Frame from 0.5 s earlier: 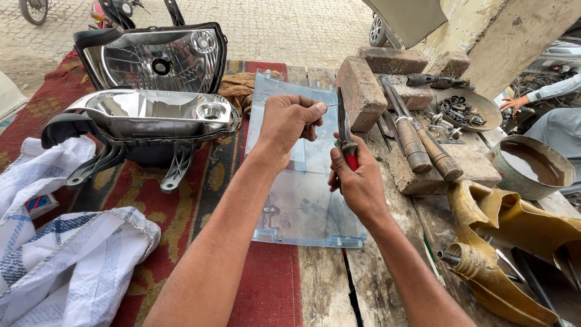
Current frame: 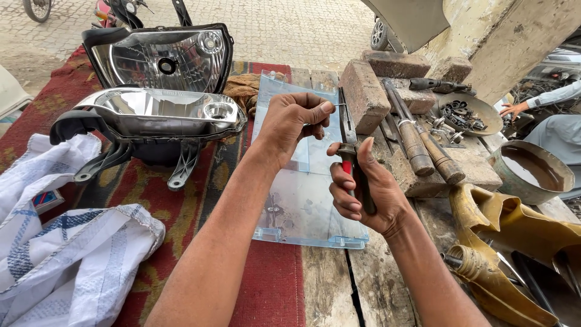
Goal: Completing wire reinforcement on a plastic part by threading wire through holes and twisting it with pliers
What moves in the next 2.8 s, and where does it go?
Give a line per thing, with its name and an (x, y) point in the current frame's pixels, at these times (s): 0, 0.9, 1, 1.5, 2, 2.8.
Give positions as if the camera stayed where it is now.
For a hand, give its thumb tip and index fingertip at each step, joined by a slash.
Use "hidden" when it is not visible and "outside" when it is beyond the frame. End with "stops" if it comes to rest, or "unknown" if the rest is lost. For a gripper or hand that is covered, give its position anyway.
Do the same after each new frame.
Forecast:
red and black handled pliers: (347, 145) (357, 139) (357, 138) (353, 139) stops
short thin metal wire: (340, 104) (348, 106) (348, 107) (345, 108) (347, 107) (347, 116)
left hand: (333, 104)/(331, 108) (343, 107)/(343, 109) (342, 106)/(343, 108) (342, 106)/(342, 110) (346, 106)/(344, 110) (344, 113)/(344, 114)
right hand: (371, 137)/(328, 148) (341, 145)/(354, 125) (341, 144)/(355, 123) (337, 146)/(346, 130) (340, 144)/(344, 131) (342, 145)/(343, 130)

